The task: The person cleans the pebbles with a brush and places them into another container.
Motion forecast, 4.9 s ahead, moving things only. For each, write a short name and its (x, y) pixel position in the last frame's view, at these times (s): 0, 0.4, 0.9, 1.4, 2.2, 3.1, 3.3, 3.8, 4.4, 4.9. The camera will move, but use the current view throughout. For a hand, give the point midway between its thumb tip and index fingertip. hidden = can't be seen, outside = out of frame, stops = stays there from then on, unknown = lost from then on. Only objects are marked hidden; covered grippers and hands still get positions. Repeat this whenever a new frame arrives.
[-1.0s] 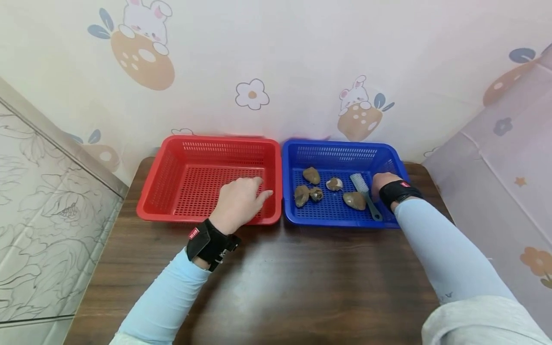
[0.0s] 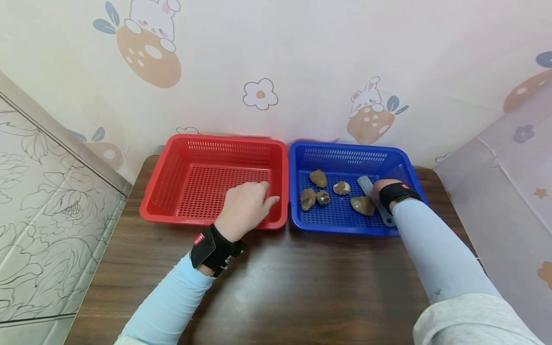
gray-green scrub brush: (373, 197) (369, 189) (379, 174) (383, 190) (383, 194) (380, 193) (381, 194) (385, 194) (388, 189) (385, 185)
small dark muddy pebble: (323, 197) (323, 197) (323, 197) (323, 197) hidden hidden hidden hidden (341, 188) (319, 176)
left hand: (280, 199) (281, 198) (307, 180) (341, 162) (349, 186) (346, 194) (344, 196) (346, 198) (350, 193) (334, 176)
right hand: (388, 201) (384, 193) (389, 177) (390, 190) (391, 197) (387, 198) (388, 199) (391, 199) (393, 191) (391, 191)

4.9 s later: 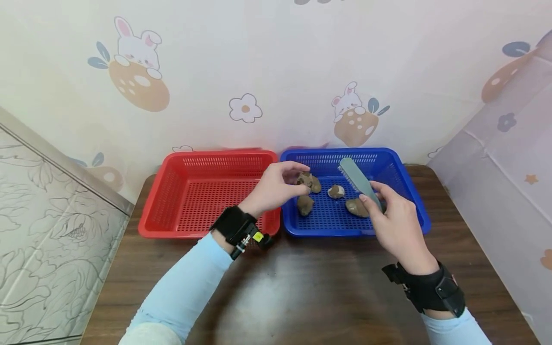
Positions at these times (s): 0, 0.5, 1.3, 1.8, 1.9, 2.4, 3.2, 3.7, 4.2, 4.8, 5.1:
gray-green scrub brush: (362, 184) (353, 188) (325, 201) (328, 199) (325, 201) (325, 200) (332, 197) (328, 198) (322, 202) (323, 200) (334, 194)
small dark muddy pebble: (304, 181) (293, 189) (296, 191) (297, 193) (296, 192) (300, 191) (299, 190) (300, 192) (295, 190) stops
left hand: (319, 180) (302, 185) (302, 184) (303, 186) (303, 186) (307, 184) (304, 184) (303, 185) (300, 184) (298, 182) (296, 181)
right hand: (375, 189) (364, 192) (339, 208) (343, 207) (340, 208) (342, 207) (345, 205) (342, 207) (337, 210) (338, 207) (345, 204)

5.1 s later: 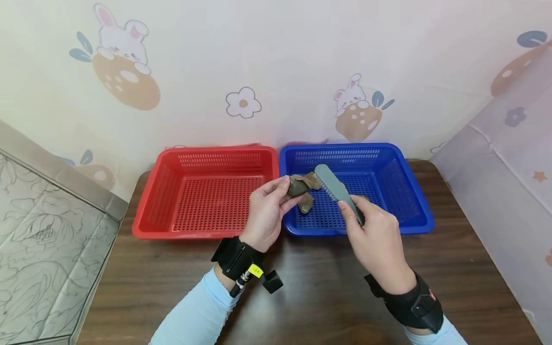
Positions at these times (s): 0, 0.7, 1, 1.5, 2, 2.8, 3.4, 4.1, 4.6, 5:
gray-green scrub brush: (339, 192) (329, 197) (337, 192) stops
left hand: (299, 179) (301, 179) (299, 178) (298, 178) (306, 180) (306, 183) (310, 187) (310, 186) stops

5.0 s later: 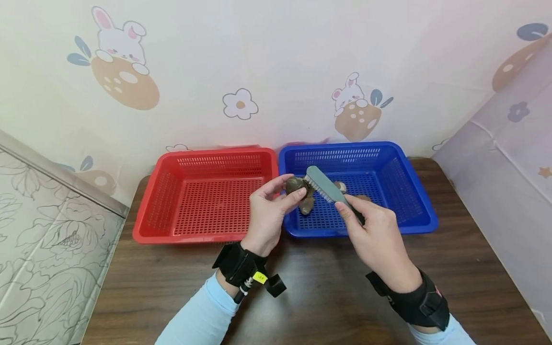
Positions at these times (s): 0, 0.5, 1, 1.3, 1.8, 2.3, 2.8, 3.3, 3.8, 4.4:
gray-green scrub brush: (334, 194) (334, 194) (334, 194) (332, 193) (336, 193) (329, 197) (327, 198) (325, 200) (328, 199) (332, 198)
right hand: (349, 201) (349, 201) (350, 202) (347, 203) (351, 201) (343, 206) (343, 207) (341, 209) (345, 207) (349, 207)

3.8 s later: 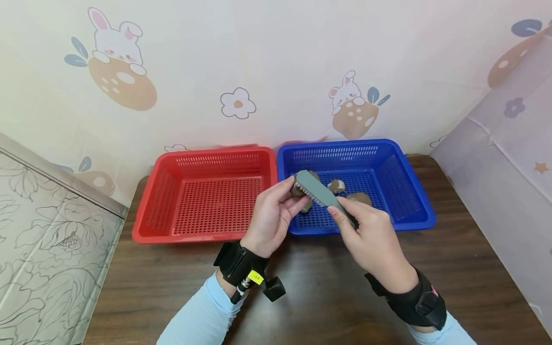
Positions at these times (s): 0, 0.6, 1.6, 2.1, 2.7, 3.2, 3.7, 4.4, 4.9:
gray-green scrub brush: (326, 196) (330, 195) (338, 192) (339, 192) (341, 193) (339, 192) (335, 193) (336, 192) (330, 195)

